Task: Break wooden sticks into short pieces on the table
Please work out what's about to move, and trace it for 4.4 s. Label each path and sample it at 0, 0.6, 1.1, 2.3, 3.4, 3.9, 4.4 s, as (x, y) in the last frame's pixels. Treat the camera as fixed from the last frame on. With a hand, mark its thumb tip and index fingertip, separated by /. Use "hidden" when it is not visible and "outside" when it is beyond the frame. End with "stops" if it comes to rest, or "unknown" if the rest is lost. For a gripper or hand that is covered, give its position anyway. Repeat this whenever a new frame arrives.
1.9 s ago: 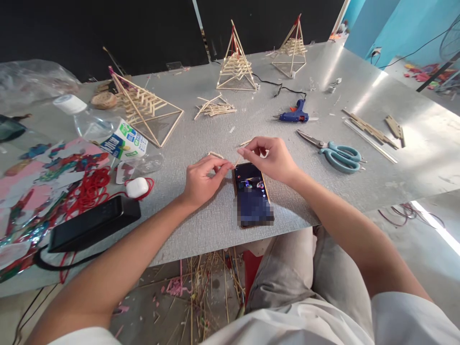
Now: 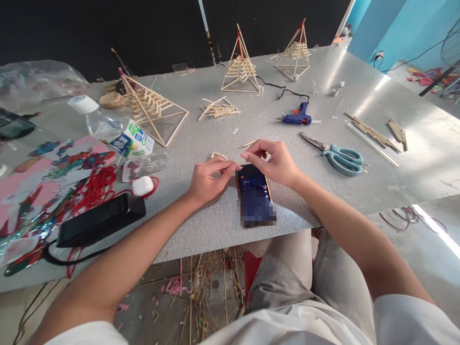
short wooden stick piece: (239, 165) (238, 163) (239, 164) (232, 161) (234, 147) stops
left hand: (236, 167)/(241, 169) (236, 166)/(241, 168) (239, 169)/(240, 165) (232, 162)/(233, 167) (214, 155)/(218, 146) unknown
right hand: (238, 154)/(244, 160) (237, 155)/(243, 162) (237, 153)/(244, 160) (246, 142)/(252, 151) (237, 140)/(234, 141) unknown

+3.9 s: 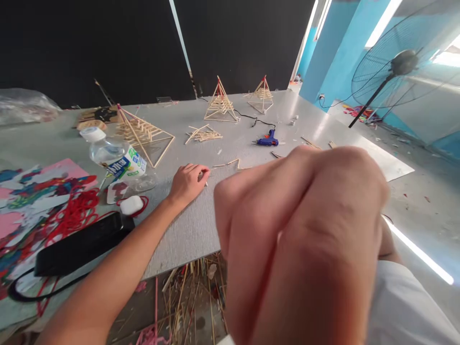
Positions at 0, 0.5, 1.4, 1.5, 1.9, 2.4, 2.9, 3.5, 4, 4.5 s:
bent wooden stick: (205, 173) (205, 175) (203, 177) (203, 177) (201, 178) (201, 181) (199, 181) (200, 182) (200, 177) (204, 167)

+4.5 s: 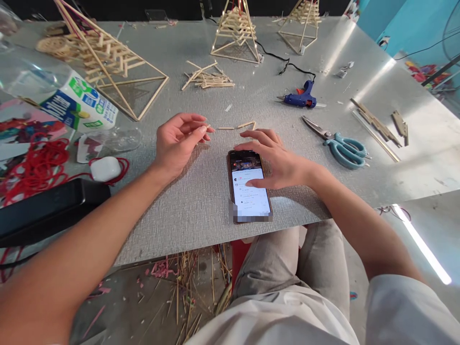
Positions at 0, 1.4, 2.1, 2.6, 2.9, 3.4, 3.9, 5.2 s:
bent wooden stick: (201, 129) (197, 135) (196, 136) (196, 137) (195, 138) (217, 147) (228, 157) (234, 155)
left hand: (210, 129)/(206, 125) (211, 132)/(216, 136) (210, 134)/(217, 134) (210, 135)/(216, 137) (208, 135)/(215, 138) (224, 148)/(224, 126) (232, 161)/(239, 144) (228, 160)/(232, 159)
right hand: (248, 186)/(234, 152) (244, 178)/(232, 144) (245, 178)/(233, 145) (247, 176)/(233, 144) (247, 175)/(233, 144) (241, 157)/(236, 149) (239, 154)/(237, 156) (235, 158)/(236, 158)

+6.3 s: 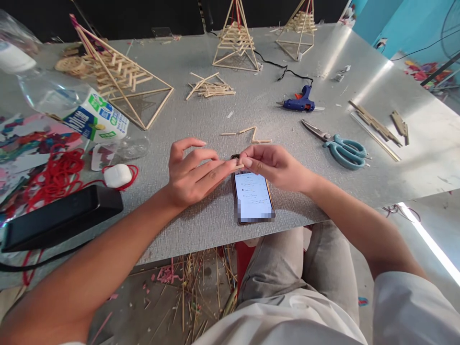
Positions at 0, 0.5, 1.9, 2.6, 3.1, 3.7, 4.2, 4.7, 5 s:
bent wooden stick: (238, 166) (235, 163) (226, 159) (221, 159) (219, 161) (220, 165) (231, 160) (228, 164) (232, 167)
left hand: (228, 168)/(231, 167) (226, 172)/(235, 171) (228, 159)/(223, 163) (224, 163)/(221, 166) (219, 164)/(221, 165) (219, 167)/(222, 168) (233, 165)/(233, 161) (235, 167)/(227, 172) (230, 170)/(226, 178)
right hand: (239, 160)/(242, 170) (241, 164)/(243, 166) (249, 182)/(239, 150) (247, 168)/(240, 149) (247, 165)/(240, 151) (246, 166)/(241, 156) (241, 164)/(239, 164) (241, 163)/(238, 168) (238, 171)/(237, 175)

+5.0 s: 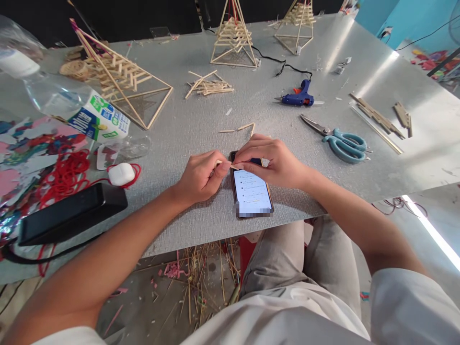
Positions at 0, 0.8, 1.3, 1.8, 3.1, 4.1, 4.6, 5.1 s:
bent wooden stick: (230, 164) (232, 174) (234, 174) (233, 171) (234, 167) (237, 173) (236, 175) (235, 171)
left hand: (228, 166)/(225, 175) (232, 164)/(220, 184) (237, 161)/(220, 185) (234, 158)/(218, 181) (234, 158)/(218, 179) (235, 165)/(221, 187) (231, 165)/(223, 187) (230, 162)/(222, 185)
right hand: (236, 167)/(235, 171) (238, 183)/(233, 184) (237, 182)/(235, 185) (236, 170)/(235, 178) (237, 166)/(240, 168) (238, 163)/(238, 164) (242, 198)/(258, 201) (245, 162)/(245, 169)

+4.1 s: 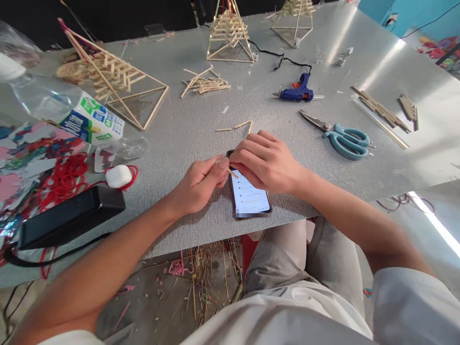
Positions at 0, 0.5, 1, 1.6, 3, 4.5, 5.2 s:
bent wooden stick: (232, 172) (232, 175) (231, 171) (231, 168) (177, 158) hidden hidden
left hand: (230, 164)/(217, 187) (226, 165)/(219, 187) (225, 162)/(218, 185) (229, 162)/(228, 182) (159, 149)/(186, 165) (205, 138)/(207, 161) (223, 167)/(218, 182)
right hand: (233, 162)/(233, 164) (236, 200)/(255, 202) (240, 162)/(241, 168) (238, 170)/(240, 175) (247, 243)/(234, 239) (245, 173)/(237, 140) (244, 169)/(239, 139)

